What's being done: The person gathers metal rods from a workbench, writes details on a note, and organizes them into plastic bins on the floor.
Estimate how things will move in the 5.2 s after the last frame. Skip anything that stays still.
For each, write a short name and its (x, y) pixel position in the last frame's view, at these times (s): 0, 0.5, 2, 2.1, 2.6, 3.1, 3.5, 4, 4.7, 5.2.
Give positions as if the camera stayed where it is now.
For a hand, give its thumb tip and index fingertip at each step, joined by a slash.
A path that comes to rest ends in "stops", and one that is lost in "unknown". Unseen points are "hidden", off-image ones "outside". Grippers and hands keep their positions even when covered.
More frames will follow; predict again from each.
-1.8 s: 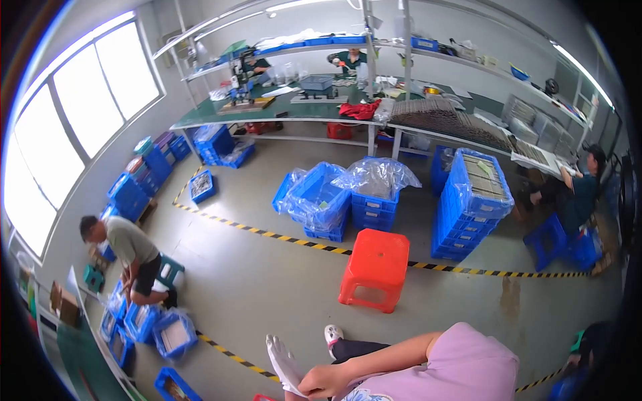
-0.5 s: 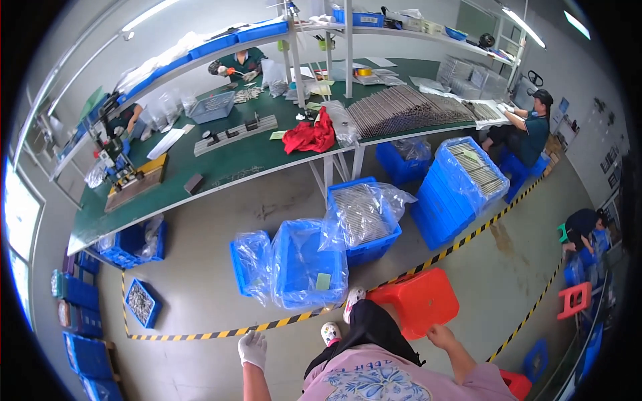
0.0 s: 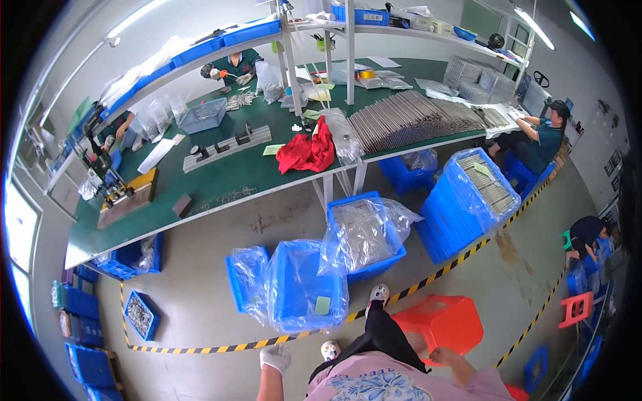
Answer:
green note pad: (325, 86) (325, 86) (326, 96) (332, 98) (330, 94) (335, 141) (346, 147) (341, 144) (346, 148) (350, 159)
left hand: (272, 345)/(277, 342) (299, 188)/(288, 183) (314, 178)/(296, 174) (314, 177)/(296, 173) (311, 173)/(295, 166) (322, 135)/(322, 139) (333, 139)/(342, 139) (344, 141)/(329, 148) (352, 147)/(323, 141) (350, 172)/(346, 157)
right hand: (429, 358)/(429, 358) (414, 226)/(414, 226) (327, 103)/(329, 101) (330, 103)/(333, 101) (336, 93)/(336, 96) (349, 142)/(346, 140) (358, 152)/(352, 151) (356, 149)/(346, 142) (361, 145)/(348, 134) (359, 155)/(357, 150)

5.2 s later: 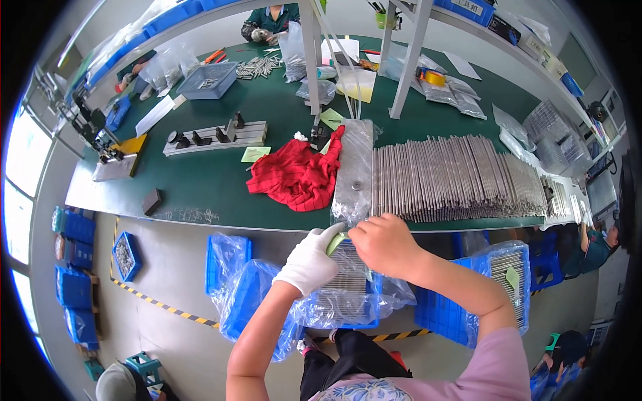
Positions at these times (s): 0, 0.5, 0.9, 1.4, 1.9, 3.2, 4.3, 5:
green note pad: (338, 243) (348, 258) (387, 266) (389, 258) (395, 194) (357, 85) hidden hidden
green paper label slip: hidden hidden hidden hidden (302, 214) (317, 196) outside outside
green paper label slip: hidden hidden hidden hidden (301, 210) (312, 193) outside hidden
left hand: (333, 257)/(340, 228) (347, 261)/(342, 259) (359, 267)/(357, 264) (363, 256)/(359, 259) (307, 190)/(316, 196) (304, 185)/(303, 191) outside unknown
right hand: (355, 242)/(355, 234) (354, 258)/(359, 252) (366, 258)/(364, 253) (368, 250)/(366, 245) (394, 172)/(391, 175) (372, 87)/(370, 87) outside unknown

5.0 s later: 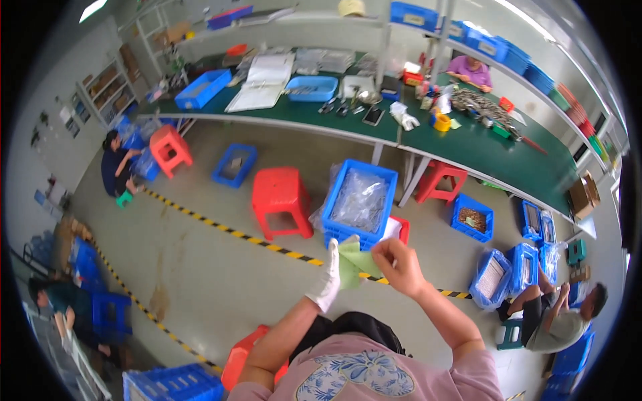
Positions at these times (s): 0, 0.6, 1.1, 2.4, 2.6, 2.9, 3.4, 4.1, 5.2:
green paper label slip: (363, 263) (242, 184) (194, 108) (286, 147) (284, 147) (284, 142) (282, 137) hidden (294, 134)
green paper label slip: (347, 261) (211, 225) (202, 195) (287, 92) (297, 96) (311, 91) stops
left hand: (325, 240)/(356, 240) (214, 216)/(227, 222) (196, 199)/(202, 199) (279, 94)/(280, 98) (286, 95)/(286, 100) (269, 126)/(272, 119) (265, 144)/(274, 137) (257, 148)/(266, 141) (283, 137)/(287, 131)
right hand: (377, 258)/(378, 251) (245, 173)/(238, 164) (187, 85)/(171, 79) (289, 155)/(292, 140) (291, 150)/(290, 140) (292, 147)/(291, 136) (307, 130)/(306, 119) (449, 114)/(459, 115) (460, 124)/(459, 119)

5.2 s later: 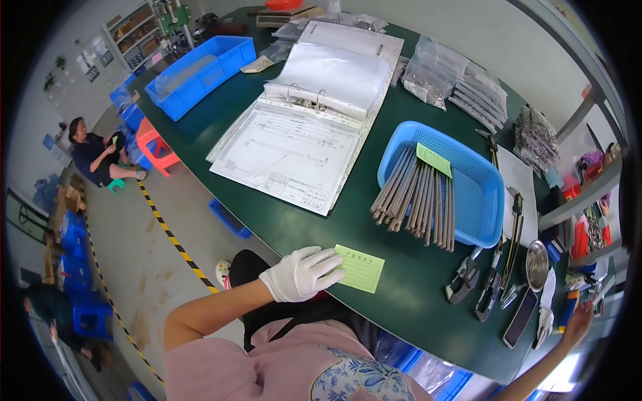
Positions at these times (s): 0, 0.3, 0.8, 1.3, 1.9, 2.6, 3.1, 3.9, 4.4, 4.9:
green paper label slip: (357, 269) (347, 261) stops
black pen: (602, 292) (556, 325) (363, 286) (366, 267) (385, 265) (382, 274) stops
left hand: (329, 278)/(343, 271) (311, 278)/(321, 268) (322, 263)/(324, 257) (320, 278)/(327, 266) stops
right hand: (586, 315)/(590, 300) (533, 336)/(540, 319) (358, 273)/(358, 256) (352, 254)/(349, 237) (345, 252)/(359, 255) (345, 259)/(357, 263) stops

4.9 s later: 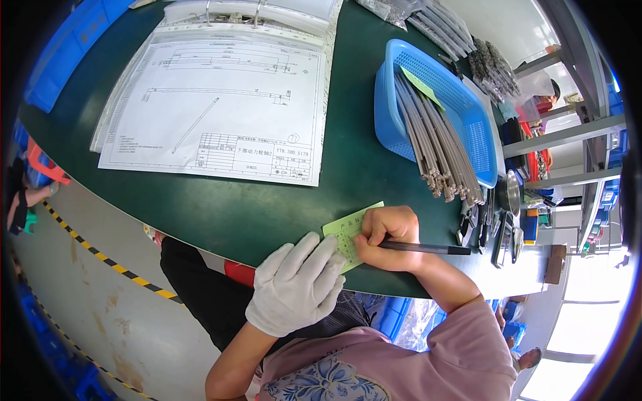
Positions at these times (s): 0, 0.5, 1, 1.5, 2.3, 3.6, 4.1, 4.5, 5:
green paper label slip: (354, 237) (354, 237) (354, 237) (354, 237) (355, 236) (355, 235) (355, 235) (354, 233) (370, 239)
black pen: (418, 247) (419, 248) (421, 246) (425, 244) (424, 249) (424, 240) (426, 243) (426, 240) (425, 231)
left hand: (335, 277)/(333, 258) (335, 276)/(333, 257) (336, 277)/(334, 258) (335, 276)/(333, 258) (335, 275)/(333, 259) (321, 278)/(329, 263) (322, 279)/(329, 262) (322, 277)/(327, 259) (354, 262)/(338, 262)
right hand: (355, 237)/(381, 242) (358, 237)/(383, 241) (360, 236)/(384, 239) (365, 232)/(390, 236) (366, 231)/(389, 236) (372, 233)/(396, 237) (375, 229)/(396, 233) (375, 227)/(398, 232) (391, 209)/(384, 218)

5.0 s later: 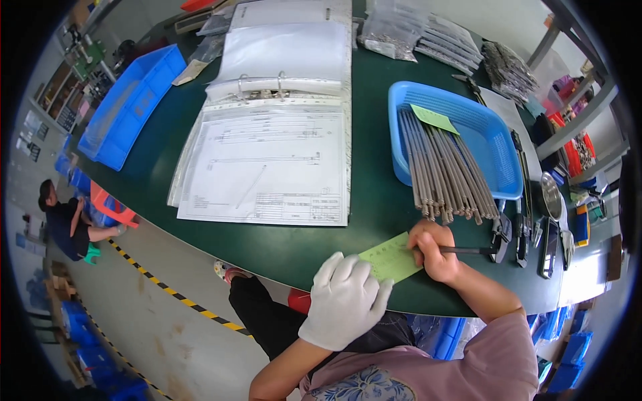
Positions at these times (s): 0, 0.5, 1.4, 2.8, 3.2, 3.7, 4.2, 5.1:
black pen: (448, 250) (445, 241) (445, 244) hidden (464, 365) (434, 272) (433, 260) (432, 272)
left hand: (382, 284)/(369, 284) (373, 268)/(379, 252) (372, 269)/(379, 252) (323, 275)/(337, 256) (323, 276)/(334, 260) (348, 281)/(349, 268) (368, 296)/(364, 270) (368, 296)/(360, 274)
right hand: (414, 234)/(410, 242) (402, 238)/(419, 238) (402, 240)/(419, 243) outside (409, 358)/(397, 341) (391, 252)/(391, 246) (392, 245)/(391, 246) (392, 258)/(392, 255)

